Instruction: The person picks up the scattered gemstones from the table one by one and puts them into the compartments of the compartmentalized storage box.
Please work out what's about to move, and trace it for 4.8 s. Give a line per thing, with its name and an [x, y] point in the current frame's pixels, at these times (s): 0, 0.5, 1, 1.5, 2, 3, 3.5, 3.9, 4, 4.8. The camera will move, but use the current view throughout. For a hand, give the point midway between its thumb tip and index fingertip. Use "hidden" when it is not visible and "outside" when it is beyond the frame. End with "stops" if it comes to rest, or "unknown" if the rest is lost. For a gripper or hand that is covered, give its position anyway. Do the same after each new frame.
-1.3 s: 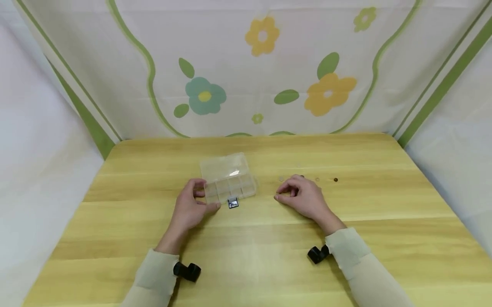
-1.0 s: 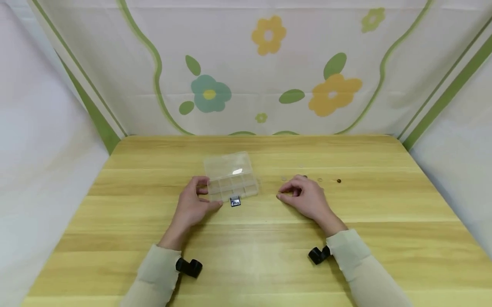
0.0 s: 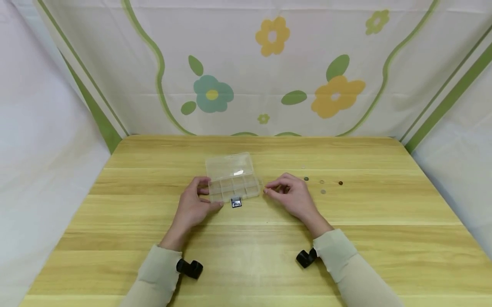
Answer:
yellow gemstone: [264, 189] [258, 188] [255, 188] stops
right hand: [266, 190] [259, 189] [256, 189] stops

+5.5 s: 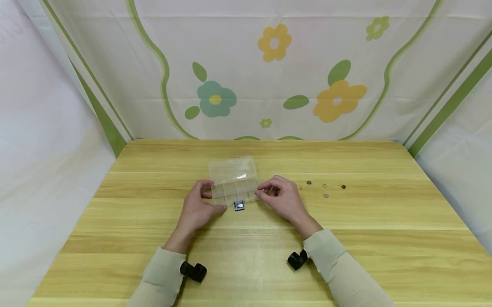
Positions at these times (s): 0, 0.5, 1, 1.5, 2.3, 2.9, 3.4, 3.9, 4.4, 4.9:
right hand: [257, 193] [265, 187] [283, 183] [297, 183] [290, 184] stops

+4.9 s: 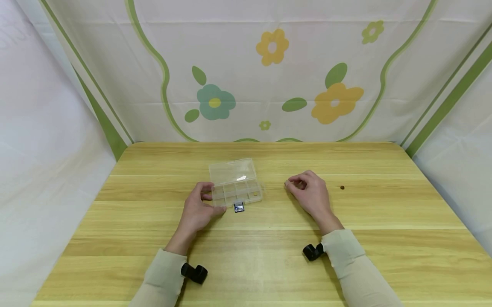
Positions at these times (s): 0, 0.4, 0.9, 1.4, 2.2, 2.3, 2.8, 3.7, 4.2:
pale translucent gemstone: [286, 182] [278, 183] [264, 184] [260, 183] [256, 182] stops
right hand: [288, 184] [279, 184] [266, 186] [261, 185] [257, 184] stops

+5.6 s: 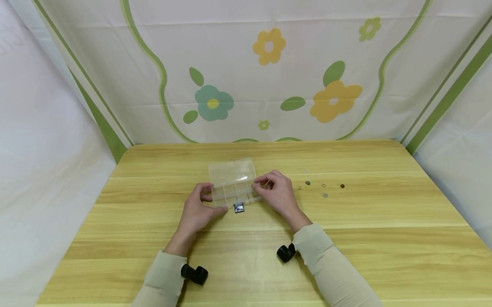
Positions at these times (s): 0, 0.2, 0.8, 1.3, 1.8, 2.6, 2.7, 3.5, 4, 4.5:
dark green gemstone: [307, 182] [307, 182] [307, 182] [307, 182] [307, 182] [307, 182] [307, 182] [307, 183] [307, 182] [296, 175]
right hand: [253, 185] [253, 186] [253, 186] [258, 185] [281, 180] [311, 178] [312, 179] [310, 184] [310, 183] [298, 176]

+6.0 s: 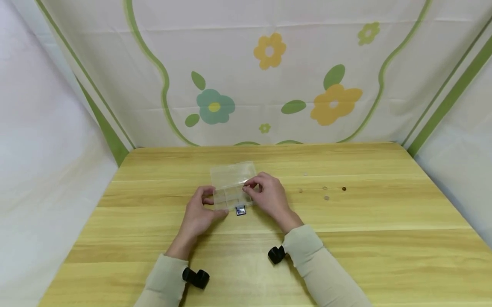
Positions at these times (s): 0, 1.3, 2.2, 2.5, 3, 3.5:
right hand: [243, 189] [242, 190] [243, 190] [258, 181] [293, 171] [306, 169]

